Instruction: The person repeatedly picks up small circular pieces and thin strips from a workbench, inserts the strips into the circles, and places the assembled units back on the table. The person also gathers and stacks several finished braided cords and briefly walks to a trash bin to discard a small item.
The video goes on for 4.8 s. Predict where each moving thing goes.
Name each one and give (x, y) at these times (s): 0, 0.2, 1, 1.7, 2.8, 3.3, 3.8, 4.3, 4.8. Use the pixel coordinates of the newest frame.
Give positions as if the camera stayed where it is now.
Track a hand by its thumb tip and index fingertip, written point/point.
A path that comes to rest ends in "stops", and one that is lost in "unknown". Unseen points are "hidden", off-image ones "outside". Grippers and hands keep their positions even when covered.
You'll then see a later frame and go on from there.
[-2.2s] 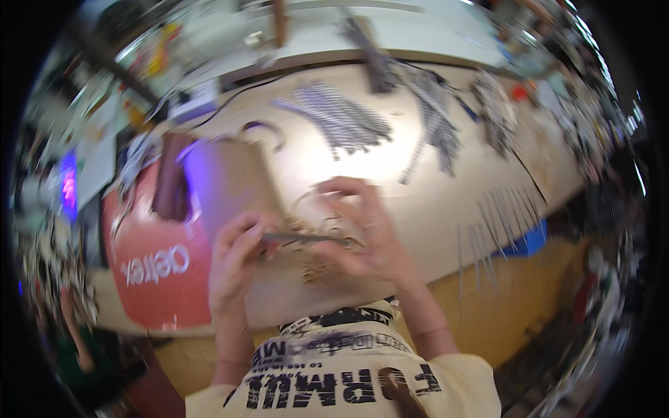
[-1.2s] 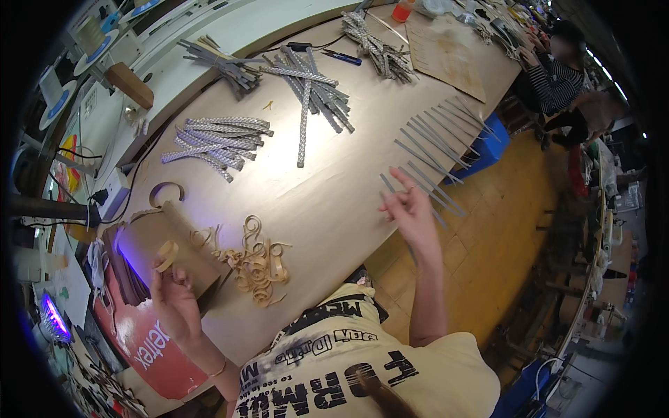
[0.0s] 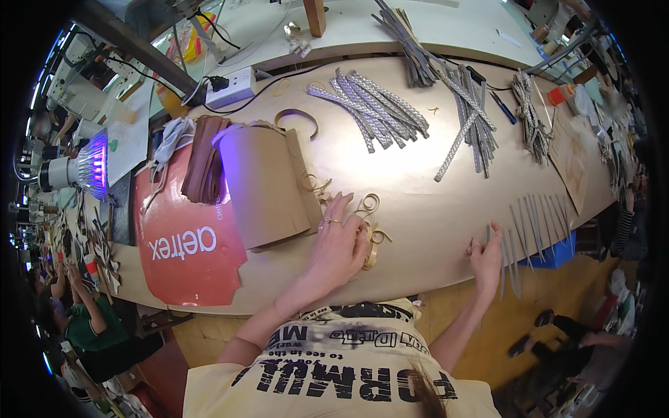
thin gray adhesive strip: (488, 256) (489, 256) (471, 281) stops
bunch of curled tan paper scraps: (366, 230) (365, 232) (370, 252) (367, 244) (353, 245) (345, 244) (360, 208) (335, 227) (335, 241)
silver braided strip: (455, 148) (455, 148) (455, 148) (456, 126) (455, 133) stops
left hand: (360, 235)/(359, 226) (356, 215)/(355, 205) (361, 243)/(353, 212) (374, 285)/(364, 230) (368, 238)/(342, 194) (329, 212)/(353, 200) (343, 197)/(358, 183) (294, 179)/(323, 202) (298, 230)/(339, 175)
right hand: (477, 242)/(493, 223) (476, 244)/(492, 230) (459, 171)/(469, 167) (459, 153)/(460, 153) (355, 245)/(345, 215) (327, 242)/(329, 219) (356, 188)/(372, 146) (318, 243)/(347, 177) (342, 230)/(345, 180)

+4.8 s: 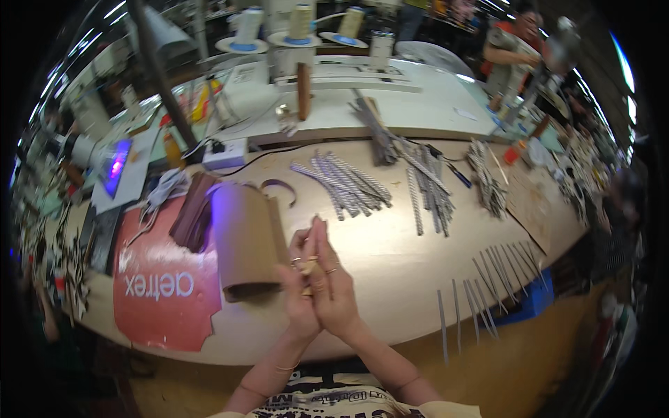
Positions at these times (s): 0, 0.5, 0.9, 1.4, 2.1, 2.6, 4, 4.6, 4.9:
bunch of curled tan paper scraps: (308, 272) (296, 271) (287, 270) (271, 267) hidden hidden hidden hidden hidden
white plastic bag: hidden hidden hidden hidden hidden hidden (538, 154) (528, 140) (540, 150)
left hand: (277, 263)/(313, 226) (323, 269)/(318, 217) (263, 239)/(282, 205) (229, 259)/(275, 213) (280, 266)/(304, 223) (423, 320)/(440, 286) (490, 235)/(483, 236) stops
right hand: (315, 269)/(319, 228) (321, 265)/(331, 210) (292, 282)/(296, 238) (274, 281)/(295, 225) (389, 258)/(447, 178) (513, 315)/(552, 273) (533, 154)/(532, 155) (533, 135)/(533, 135) (560, 133)/(558, 134)

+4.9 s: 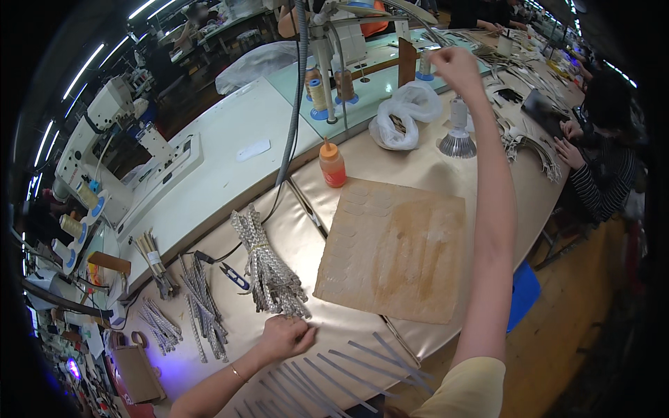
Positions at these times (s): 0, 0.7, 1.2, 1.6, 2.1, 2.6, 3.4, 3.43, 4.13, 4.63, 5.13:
small crumpled white plastic bag: hidden (466, 129) (520, 137) (513, 127) (483, 124) (494, 139) hidden hidden hidden hidden hidden
left hand: (315, 331)/(300, 336) (310, 330)/(295, 337) (312, 326)/(299, 333) (313, 326)/(298, 332) (309, 324)/(295, 331) (300, 309)/(294, 311) (463, 409)/(480, 405) (471, 411)/(487, 410) unknown
right hand: (431, 58)/(435, 60) (461, 140)/(469, 135) (531, 111)/(524, 116) (520, 110)/(512, 115) (478, 133)/(487, 123) (500, 330)/(507, 325) outside outside outside outside outside

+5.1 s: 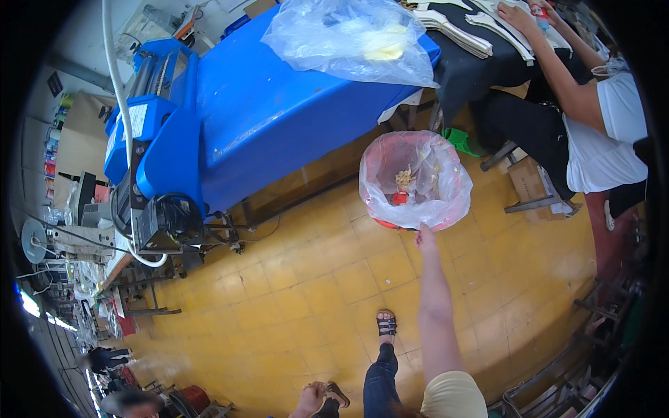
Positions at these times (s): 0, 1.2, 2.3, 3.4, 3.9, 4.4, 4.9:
bunch of curled tan paper scraps: (315, 390) (306, 370) hidden hidden hidden hidden hidden
left hand: (324, 385)/(324, 382) (315, 369)/(313, 367) outside outside outside outside outside
right hand: (422, 216)/(417, 226) (419, 212)/(416, 217) (332, 61)/(322, 37) (379, 293)/(378, 280) outside outside outside

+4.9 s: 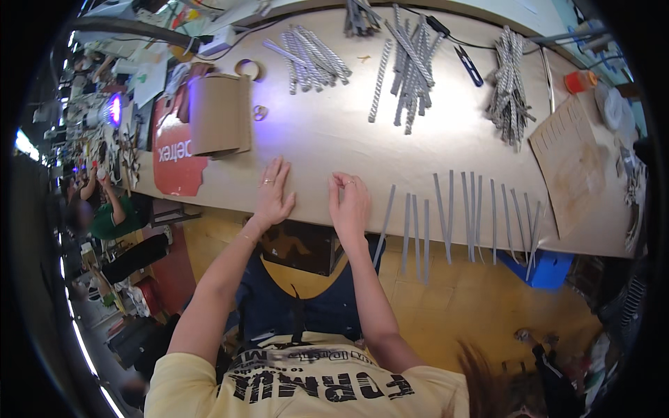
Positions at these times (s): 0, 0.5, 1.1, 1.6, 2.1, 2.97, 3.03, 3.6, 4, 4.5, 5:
thin gray adhesive strip: (385, 225) (385, 225) (385, 225) (385, 225) (385, 225) (405, 215) (407, 215) hidden hidden hidden (290, 195)
silver braided strip: hidden hidden (329, 42) (322, 96) (285, 155) (294, 163) (295, 164) (298, 167) (262, 162) (262, 162) (301, 167)
left hand: (293, 193)/(287, 162) (299, 194)/(292, 162) (303, 209)/(311, 191) (271, 189)/(276, 175) (282, 176)/(286, 154) (287, 183)/(292, 157) (288, 184)/(293, 157) (295, 188)/(302, 161) (266, 193)/(279, 185) (256, 218)/(261, 211) (298, 180)/(305, 148)
right hand: (330, 182)/(334, 178) (334, 167)/(343, 167) (330, 54)/(339, 50) (321, 107)/(330, 91) (309, 177)/(307, 162) (397, 209)/(411, 215) (398, 207)/(412, 214) (422, 229)/(426, 229) (280, 201)/(272, 186) (276, 211)/(266, 220) (281, 193)/(283, 196)

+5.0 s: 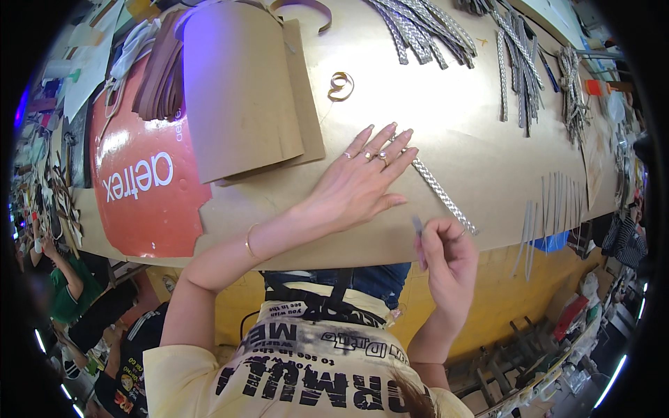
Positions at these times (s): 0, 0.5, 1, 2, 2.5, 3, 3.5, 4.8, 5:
thin gray adhesive strip: (419, 229) (384, 188) (374, 185) (381, 189) (397, 199) (400, 202) (409, 209) (398, 209) (397, 208)
silver braided strip: (434, 183) (405, 203) (450, 222) (447, 222) (384, 185) (384, 185) (415, 201) stops
left hand: (398, 200)/(413, 151) (363, 229)/(373, 190) (358, 230)/(371, 192) (359, 223)/(362, 180) (353, 220)/(359, 180) (354, 226)/(359, 184) (373, 241)/(378, 189) (398, 260)/(411, 211) (404, 259)/(416, 212)
right hand: (425, 232)/(421, 234) (389, 188)/(387, 192) (379, 183)/(380, 190) (379, 185)/(384, 193) (399, 197)/(405, 208) (396, 195)/(402, 206) (431, 214)/(439, 229) (444, 226)/(448, 236) (444, 222)/(449, 236)

